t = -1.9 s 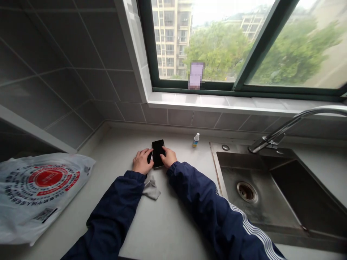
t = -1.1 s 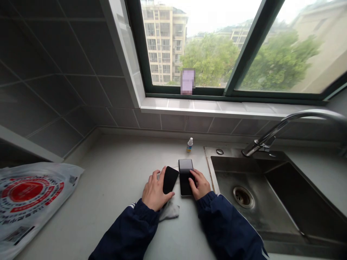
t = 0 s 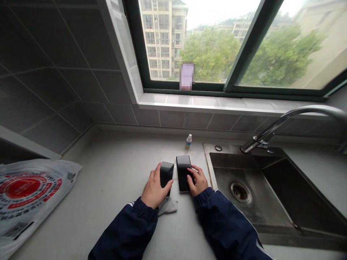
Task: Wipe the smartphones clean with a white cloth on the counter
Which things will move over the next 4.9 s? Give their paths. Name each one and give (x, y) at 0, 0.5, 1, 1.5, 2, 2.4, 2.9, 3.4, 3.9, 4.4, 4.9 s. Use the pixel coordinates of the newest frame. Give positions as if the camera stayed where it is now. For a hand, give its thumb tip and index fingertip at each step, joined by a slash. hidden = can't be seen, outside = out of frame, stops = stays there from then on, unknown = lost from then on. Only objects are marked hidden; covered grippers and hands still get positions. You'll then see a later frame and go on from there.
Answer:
lilac-backed smartphone: (166, 178) (166, 181) (166, 181) (165, 182) (170, 181) (172, 188) stops
white cloth: (168, 207) (168, 207) (163, 208) (178, 183) (176, 182) (177, 181) (178, 185) (174, 190) (176, 188) (178, 183) (181, 179)
left hand: (170, 179)/(161, 163) (161, 169)/(159, 163) (162, 169)/(161, 167) (169, 176)/(163, 167) (167, 169)/(169, 165) (164, 170)/(172, 165) (163, 171)/(171, 165) (164, 172)/(173, 166) (166, 173)/(177, 169) (164, 173)/(177, 172) (166, 173)/(179, 174)
right hand: (189, 175)/(188, 169) (188, 178)/(186, 173) (170, 205)/(170, 206) (181, 188)/(183, 191) (181, 191)/(179, 188) (186, 188)/(177, 180) (187, 186)/(182, 180) (174, 199)/(175, 196) (184, 188)/(178, 185) (181, 188)/(180, 187) (185, 185)/(187, 187)

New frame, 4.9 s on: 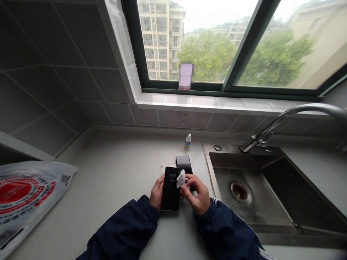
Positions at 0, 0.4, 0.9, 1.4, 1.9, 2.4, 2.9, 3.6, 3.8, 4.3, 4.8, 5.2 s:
lilac-backed smartphone: (171, 188) (171, 190) (172, 193) (168, 186) (170, 187) (167, 186) (171, 191) (171, 191) (169, 187) (168, 186) (165, 186) (170, 194)
white cloth: (181, 179) (177, 175) (177, 177) (169, 192) (173, 185) (168, 194) (177, 180) (173, 185) (170, 191) (168, 193) (169, 192) (176, 181)
left hand: (166, 174)/(179, 175) (167, 175)/(176, 170) (169, 178)/(177, 173) (157, 171)/(171, 168) (157, 171)/(173, 167) (155, 169)/(172, 167) (160, 173)/(175, 168) (162, 174)/(174, 171) (156, 172)/(171, 169) (154, 170)/(170, 167) (152, 170)/(171, 167) (163, 174)/(176, 170)
right hand: (185, 186)/(188, 187) (175, 196)/(173, 180) (176, 194)/(175, 176) (163, 223)/(159, 201) (169, 207)/(165, 188) (161, 225)/(158, 205) (169, 203)/(170, 182) (166, 210)/(166, 189) (164, 216)/(161, 195) (162, 224)/(158, 200) (166, 214)/(162, 196) (171, 202)/(170, 181)

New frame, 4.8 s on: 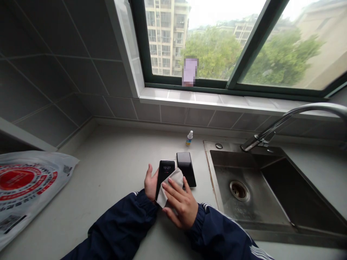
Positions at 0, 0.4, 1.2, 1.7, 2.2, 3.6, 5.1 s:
lilac-backed smartphone: (165, 181) (170, 188) (163, 179) (166, 180) (173, 172) (167, 174) (173, 186)
white cloth: (170, 186) (177, 176) (170, 185) (169, 189) (192, 178) (172, 180) (185, 167)
left hand: (153, 164)/(171, 162) (164, 169)/(176, 165) (152, 163)/(167, 160) (154, 165)/(172, 163) (164, 168)/(169, 162) (153, 164)/(174, 164) (168, 172)/(182, 171)
right hand: (166, 208)/(162, 190) (171, 196)/(171, 176) (170, 200)/(162, 189) (169, 199)/(163, 194) (183, 189)/(185, 177) (163, 210)/(164, 184) (175, 189)/(179, 169)

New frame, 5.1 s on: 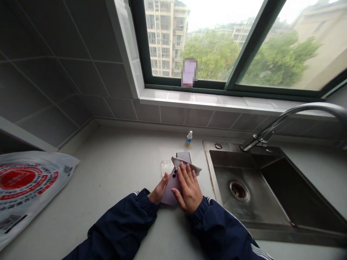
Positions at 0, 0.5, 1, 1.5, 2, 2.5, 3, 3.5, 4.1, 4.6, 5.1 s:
white cloth: (185, 166) (175, 178) (178, 170) (178, 173) (181, 165) (180, 171) (184, 166) (177, 175) (178, 173) (182, 168) (180, 170)
left hand: (168, 172)/(182, 171) (162, 166)/(178, 168) (166, 172)/(181, 171) (165, 172)/(180, 173) (168, 174)/(183, 171) (167, 175)/(179, 173) (168, 174)/(182, 172) (165, 171)/(179, 173) stops
right hand: (174, 188)/(179, 169) (163, 208)/(161, 185) (171, 193)/(173, 173) (169, 197)/(168, 178) (179, 185)/(183, 167) (167, 200)/(168, 178) (174, 189)/(176, 170) (166, 202)/(166, 181) (168, 200)/(168, 179) (173, 191)/(174, 173) (171, 195)/(171, 175)

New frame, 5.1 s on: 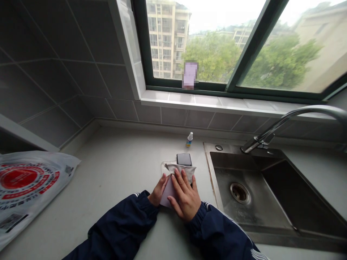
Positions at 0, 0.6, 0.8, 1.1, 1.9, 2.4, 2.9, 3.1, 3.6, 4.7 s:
lilac-backed smartphone: (171, 188) (171, 183) (170, 186) (167, 177) (163, 173) (167, 173) (165, 173) (164, 175) (163, 179) (170, 182)
white cloth: (181, 171) (176, 175) (180, 171) (171, 183) (171, 181) (169, 184) (171, 182) (167, 185) (165, 193) (169, 181)
left hand: (165, 173)/(180, 173) (166, 173)/(178, 172) (165, 171)/(177, 169) (155, 166)/(171, 166) (152, 164)/(169, 162) (159, 169)/(176, 166) (160, 169)/(170, 164) (160, 169)/(169, 167) (159, 168)/(171, 166) (164, 172)/(181, 167)
right hand: (171, 196)/(171, 177) (168, 200)/(168, 180) (171, 196)/(172, 177) (162, 213)/(158, 195) (167, 204)/(162, 189) (161, 215)/(158, 191) (166, 207)/(160, 193) (167, 210)/(161, 194) (155, 235)/(156, 197) (172, 193)/(172, 174)

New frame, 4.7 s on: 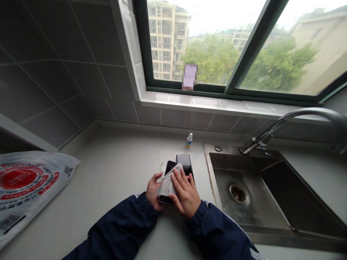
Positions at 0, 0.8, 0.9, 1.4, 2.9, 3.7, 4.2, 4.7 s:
lilac-backed smartphone: (170, 183) (173, 185) (173, 185) (173, 182) (164, 175) (165, 174) (167, 175) (168, 175)
white cloth: (169, 181) (171, 181) (170, 183) (169, 184) (167, 192) (195, 174) (188, 177) (188, 178)
left hand: (164, 173)/(180, 168) (167, 173)/(182, 171) (166, 173)/(183, 173) (167, 172)/(182, 171) (159, 166)/(173, 164) (166, 169)/(165, 163) (167, 171)/(161, 160) (169, 178)/(163, 163)
right hand: (172, 194)/(171, 175) (171, 195)/(171, 177) (171, 197)/(170, 178) (168, 203)/(164, 186) (172, 197)/(167, 190) (200, 166)/(198, 163) (194, 169)/(191, 166) (193, 170)/(191, 166)

